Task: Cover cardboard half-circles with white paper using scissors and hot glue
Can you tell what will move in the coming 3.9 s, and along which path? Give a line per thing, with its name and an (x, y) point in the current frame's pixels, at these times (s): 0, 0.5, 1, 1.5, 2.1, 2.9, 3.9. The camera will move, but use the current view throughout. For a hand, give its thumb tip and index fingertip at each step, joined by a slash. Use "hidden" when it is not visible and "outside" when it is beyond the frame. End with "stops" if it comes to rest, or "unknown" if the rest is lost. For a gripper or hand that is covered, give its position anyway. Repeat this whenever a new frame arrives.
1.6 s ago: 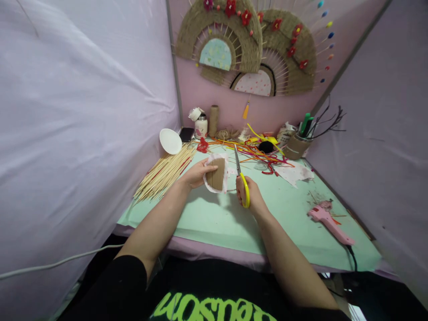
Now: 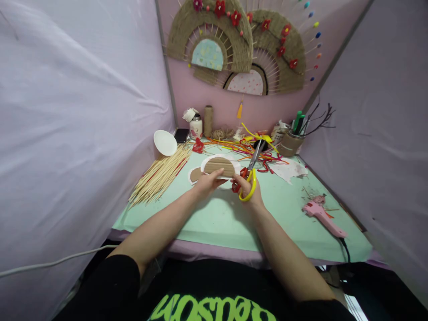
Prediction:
cardboard half-circle on white paper: (219, 169) (198, 152) stops
yellow and red scissors: (250, 169) (229, 178) stops
left hand: (223, 169)/(223, 162) (200, 152)/(203, 146) (204, 154)/(207, 151) (204, 154)/(207, 150) (204, 154)/(206, 148) (204, 153)/(207, 149) (200, 152)/(203, 148)
right hand: (235, 172)/(242, 174) (223, 180)/(226, 185) (223, 179)/(227, 187) (223, 180)/(228, 188) stops

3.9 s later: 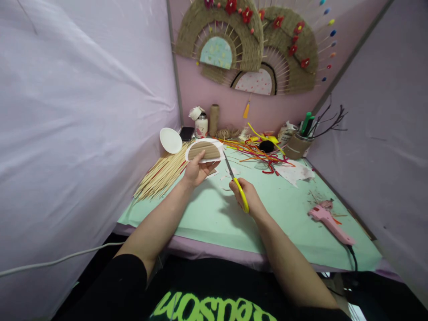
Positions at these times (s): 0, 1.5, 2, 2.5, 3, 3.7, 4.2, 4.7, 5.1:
cardboard half-circle on white paper: (205, 151) (208, 154) (208, 155) (209, 156) (206, 155) (206, 158) stops

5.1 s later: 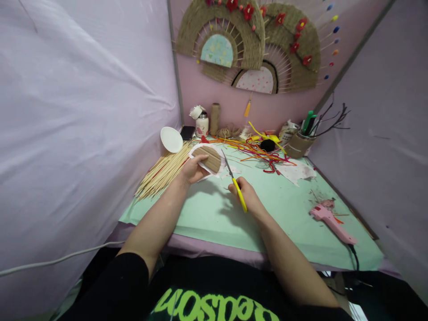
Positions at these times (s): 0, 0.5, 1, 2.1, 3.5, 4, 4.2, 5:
cardboard half-circle on white paper: (207, 160) (205, 160) (204, 160) (207, 161) (232, 180) (229, 179) (229, 181) (231, 177)
yellow and red scissors: (233, 179) (233, 180) (234, 178) (233, 179) (255, 181) stops
left hand: (209, 157)/(213, 151) (207, 157)/(211, 152) (206, 156)/(210, 151) (209, 158)/(213, 153) (234, 174)/(235, 168) (234, 176)/(235, 169) (235, 177)/(236, 171) (233, 173)/(234, 166)
right hand: (228, 184)/(236, 188) (227, 184)/(237, 190) (228, 183)/(237, 185) (227, 185)/(237, 188) (240, 174)/(238, 176) (241, 173)/(242, 180) (239, 175)/(241, 181) (248, 171)/(246, 181)

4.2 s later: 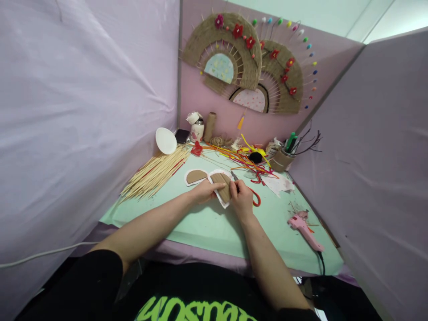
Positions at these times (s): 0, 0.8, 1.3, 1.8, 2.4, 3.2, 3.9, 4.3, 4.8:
cardboard half-circle on white paper: (221, 187) (223, 183) (222, 183) (217, 178) (207, 166) (200, 159) stops
yellow and red scissors: (245, 188) (245, 188) (245, 188) (245, 188) (244, 188) (240, 176) (223, 184) stops
left hand: (228, 184)/(229, 178) (226, 180)/(227, 174) (228, 183)/(227, 175) (221, 175)/(220, 170) (208, 163)/(208, 161) (202, 159)/(201, 154) (201, 156)/(201, 153) (203, 158)/(204, 153) (204, 159)/(206, 155)
right hand: (231, 182)/(232, 189) (240, 179)/(236, 188) (238, 181)/(237, 191) (239, 178)/(236, 186) (246, 186)/(250, 188) (235, 180)/(237, 182) (217, 188)/(220, 193) stops

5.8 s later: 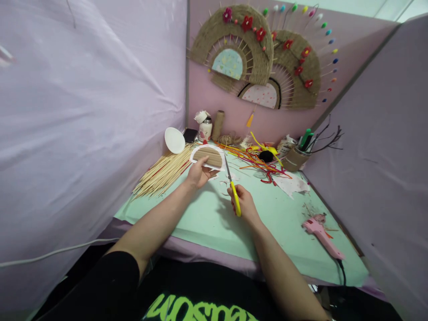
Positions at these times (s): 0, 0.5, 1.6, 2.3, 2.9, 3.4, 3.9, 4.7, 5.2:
cardboard half-circle on white paper: (208, 158) (208, 158) (213, 162) (213, 162) (211, 159) (214, 164) (233, 196) stops
yellow and red scissors: (231, 183) (232, 183) (235, 183) (235, 183) (254, 182) (254, 186) (258, 187) stops
left hand: (209, 157)/(211, 154) (209, 157)/(211, 154) (215, 161)/(217, 157) (215, 162)/(217, 158) (212, 160)/(217, 154) (217, 164)/(220, 158) (236, 195)/(239, 191) stops
right hand: (226, 188)/(232, 195) (226, 188)/(232, 195) (231, 185)/(232, 194) (231, 186)/(233, 195) (253, 189)/(257, 188) (258, 190)/(259, 188) (238, 184)/(232, 184) (237, 186)/(229, 180) (237, 188)/(229, 179)

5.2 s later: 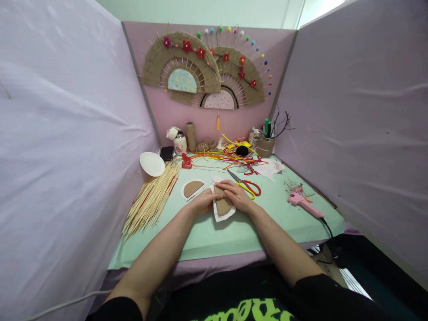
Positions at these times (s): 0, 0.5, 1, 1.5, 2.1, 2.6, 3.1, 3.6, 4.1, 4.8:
left hand: (225, 196)/(226, 192) (227, 200)/(228, 195) (228, 200)/(230, 195) (229, 204)/(229, 200) (227, 201)/(229, 195) (225, 202)/(229, 196) (225, 202)/(227, 197) (226, 203)/(229, 199) (223, 201)/(226, 196) (224, 203)/(225, 198)
right hand: (224, 191)/(215, 185) (224, 190)/(219, 187) (230, 181)/(224, 182) (224, 189)/(227, 193) (230, 182)/(225, 190) (232, 180)/(228, 190) (229, 184)/(230, 188) (235, 178)/(236, 186) (229, 186)/(228, 188) (255, 171)/(250, 179)

